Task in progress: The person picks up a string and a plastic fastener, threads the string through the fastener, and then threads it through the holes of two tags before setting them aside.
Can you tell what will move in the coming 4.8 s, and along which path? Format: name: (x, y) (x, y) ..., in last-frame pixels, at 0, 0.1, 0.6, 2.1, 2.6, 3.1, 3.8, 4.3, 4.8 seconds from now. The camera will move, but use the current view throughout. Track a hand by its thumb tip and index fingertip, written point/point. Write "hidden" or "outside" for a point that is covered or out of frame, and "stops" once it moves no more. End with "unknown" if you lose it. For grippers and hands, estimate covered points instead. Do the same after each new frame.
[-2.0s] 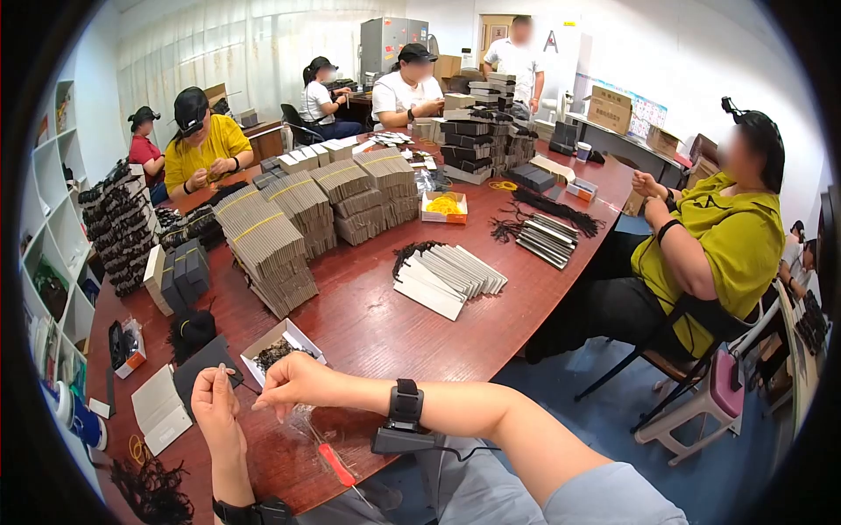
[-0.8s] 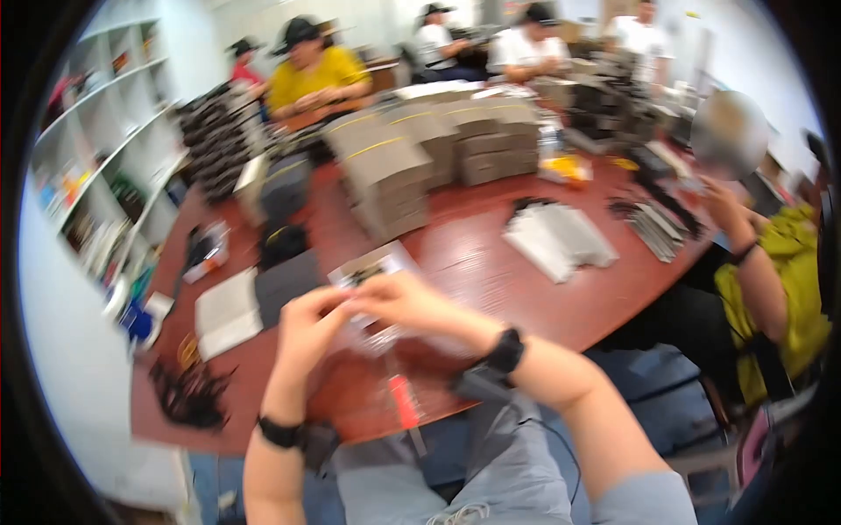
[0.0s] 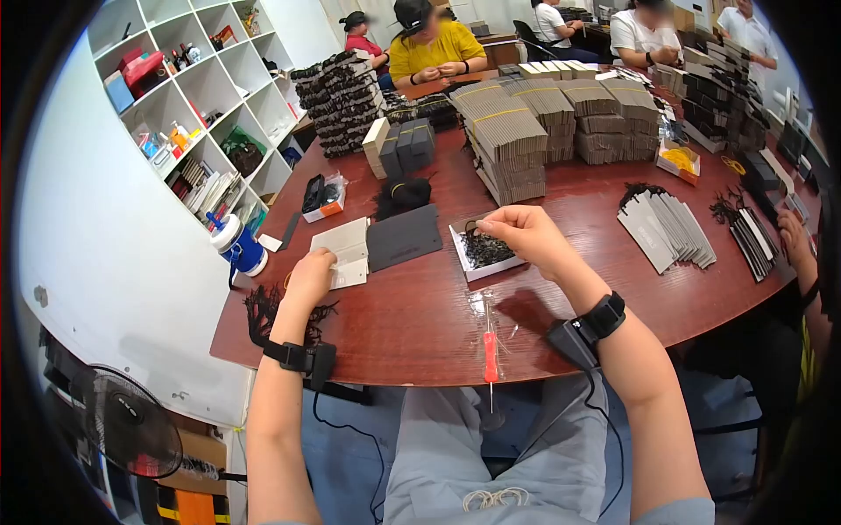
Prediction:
black string with small fastener: (470, 230) (470, 230) (467, 231) (479, 225) (495, 203) (537, 413) (510, 395) (521, 394) (498, 427)
white paper tag: (346, 277) (347, 277) (353, 268) (489, 417) (482, 411) (483, 422) (480, 406) (486, 403) (493, 446)
dark gray paper tag: hidden hidden hidden (496, 408) hidden hidden (508, 391) (507, 385) (508, 444)
left hand: (331, 272)/(335, 262) (338, 275)/(341, 260) (345, 279)/(344, 258) (479, 426)/(478, 399) (491, 397)/(477, 391) (505, 408)/(478, 414) (506, 403)/(474, 393) (498, 405)/(502, 391) (489, 445)/(502, 434)
right hand: (484, 221)/(480, 228) (483, 222)/(479, 228) (482, 227)/(478, 231) (486, 223)/(485, 225) (503, 214)/(498, 220) (543, 420)/(537, 413) (523, 395)/(523, 390) (539, 396)/(540, 393) (508, 422)/(501, 417)

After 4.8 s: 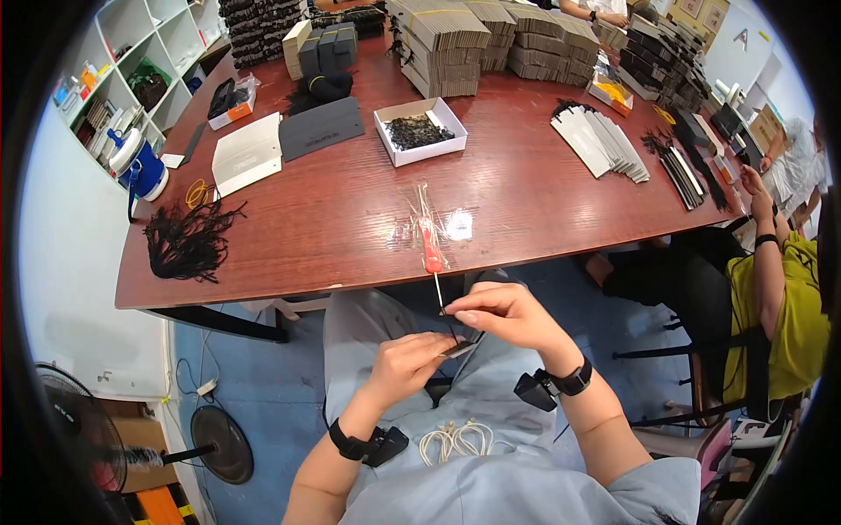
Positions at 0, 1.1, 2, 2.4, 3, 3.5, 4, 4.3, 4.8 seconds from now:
black string with small fastener: (451, 328) (450, 338) (504, 339) (426, 296) (552, 95) (526, 90) stops
white paper tag: (455, 349) (439, 373) (452, 402) (423, 358) (575, 134) (579, 133) (578, 113) stops
dark gray paper tag: (463, 350) (453, 394) hidden hidden hidden hidden hidden hidden hidden
left hand: (439, 354)/(455, 338) (441, 353)/(461, 349) (457, 388)/(475, 375) (423, 335)/(440, 316) (387, 325)/(401, 304) (341, 310)/(354, 294) (211, 197)/(211, 192) (205, 187)/(212, 183) (184, 206)/(188, 203)
right hand: (465, 319)/(454, 313) (481, 335)/(465, 288) (556, 234)/(555, 231) (478, 323)/(486, 322) (576, 148)/(589, 148) (584, 146)/(602, 139) (551, 121)/(562, 108) (529, 132)/(537, 114) (519, 156)/(520, 137)

